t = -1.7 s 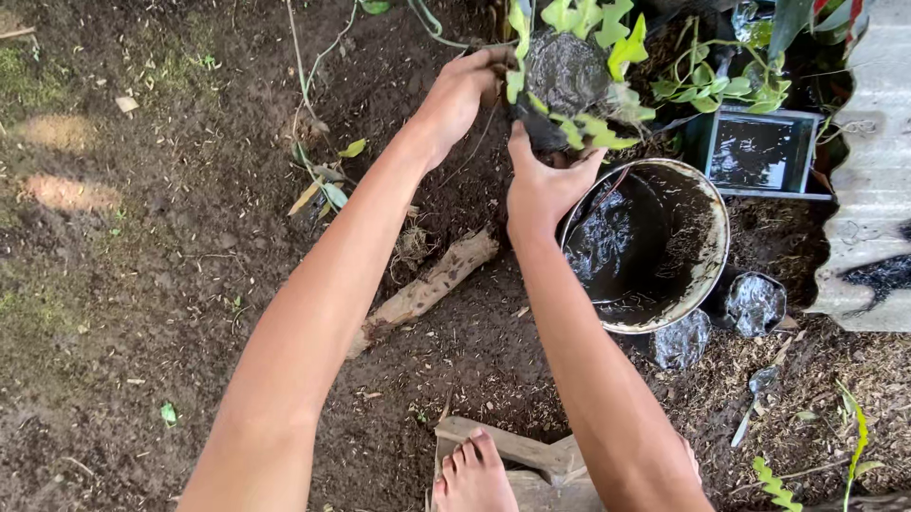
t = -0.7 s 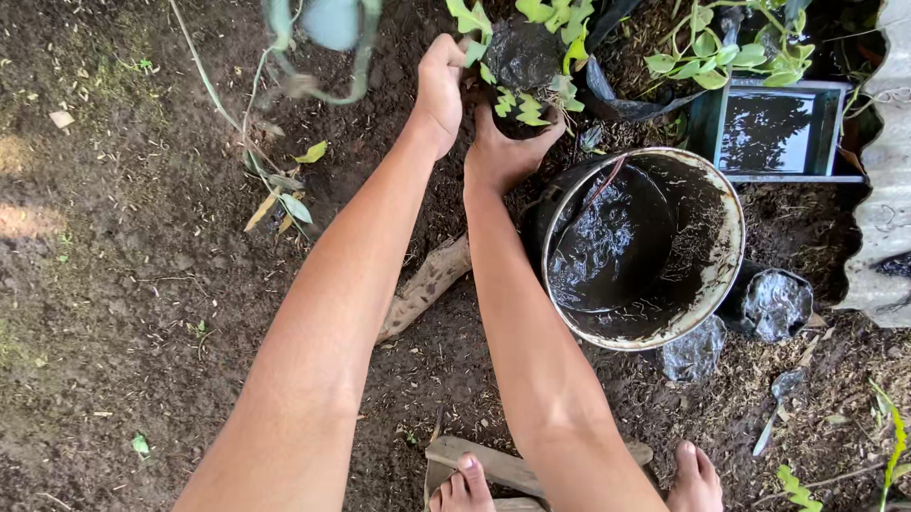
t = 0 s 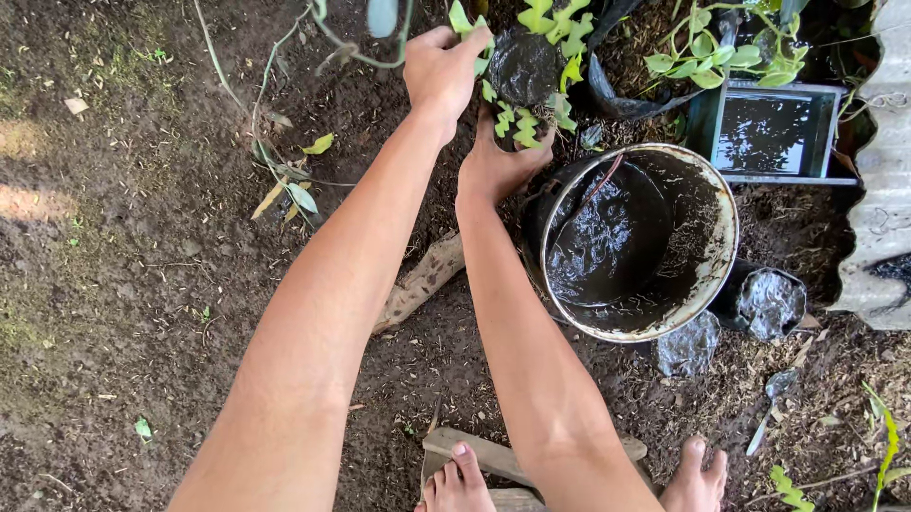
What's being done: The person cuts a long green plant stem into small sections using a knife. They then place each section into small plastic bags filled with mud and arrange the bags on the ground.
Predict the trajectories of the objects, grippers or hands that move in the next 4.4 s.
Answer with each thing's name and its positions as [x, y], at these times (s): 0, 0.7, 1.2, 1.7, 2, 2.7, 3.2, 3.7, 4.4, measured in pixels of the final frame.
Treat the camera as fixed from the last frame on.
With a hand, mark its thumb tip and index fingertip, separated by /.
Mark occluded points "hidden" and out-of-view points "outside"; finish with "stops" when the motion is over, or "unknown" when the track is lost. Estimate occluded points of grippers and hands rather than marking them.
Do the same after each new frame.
left hand: outside/[499, 7] [541, 3]/[513, 16] [482, 45]/[479, 63] [410, 300]/[405, 300] [500, 401]/[491, 381] [474, 496]/[453, 459] [399, 351]/[383, 339] [442, 246]/[398, 199] [442, 244]/[403, 200]
right hand: [485, 76]/[571, 88] [488, 75]/[577, 85] [401, 262]/[440, 211] [866, 485]/[842, 426] [710, 469]/[723, 408] [669, 487]/[669, 476] [850, 457]/[852, 421] [526, 65]/[518, 48] [500, 57]/[496, 47]

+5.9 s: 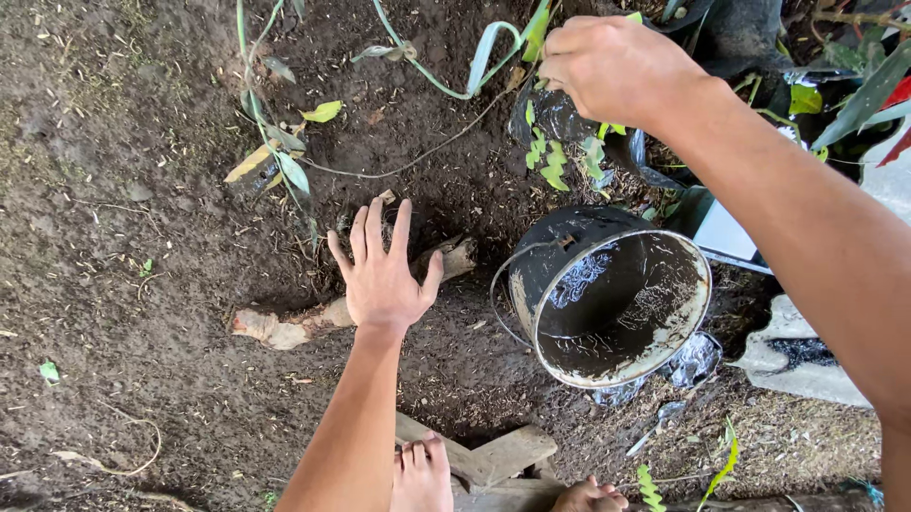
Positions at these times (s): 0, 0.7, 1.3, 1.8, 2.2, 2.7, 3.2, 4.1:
left hand: [435, 253]/[401, 201] [436, 255]/[402, 203] [436, 254]/[402, 203] [435, 255]/[402, 203] [435, 256]/[402, 204] [435, 256]/[401, 204] [434, 256]/[399, 206] [427, 326]/[417, 319]

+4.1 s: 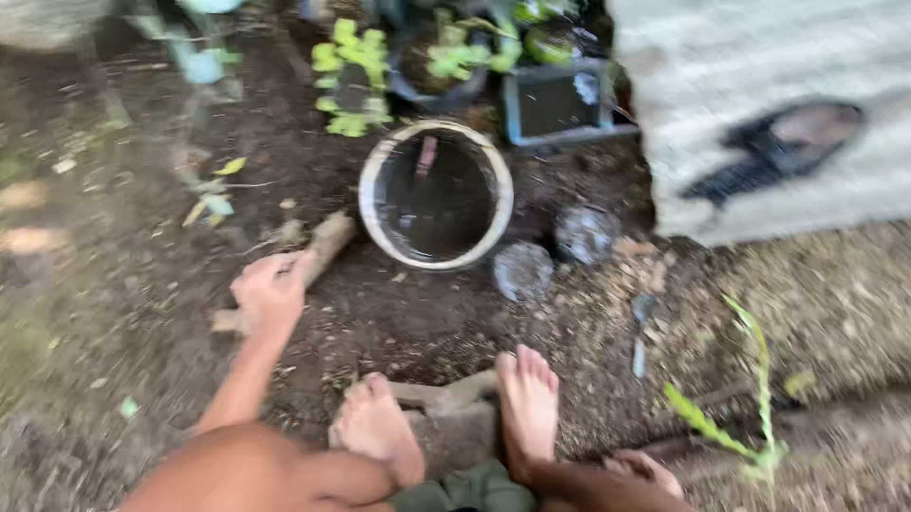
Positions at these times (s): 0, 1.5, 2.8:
long green zigzag plant stem: [764, 420] [766, 466] [646, 343]
left hand: [305, 259]/[300, 259] [643, 403]/[630, 399] [649, 340]/[646, 331]
right hand: [562, 430]/[563, 422] [801, 454]/[781, 454] [582, 358]/[582, 359]

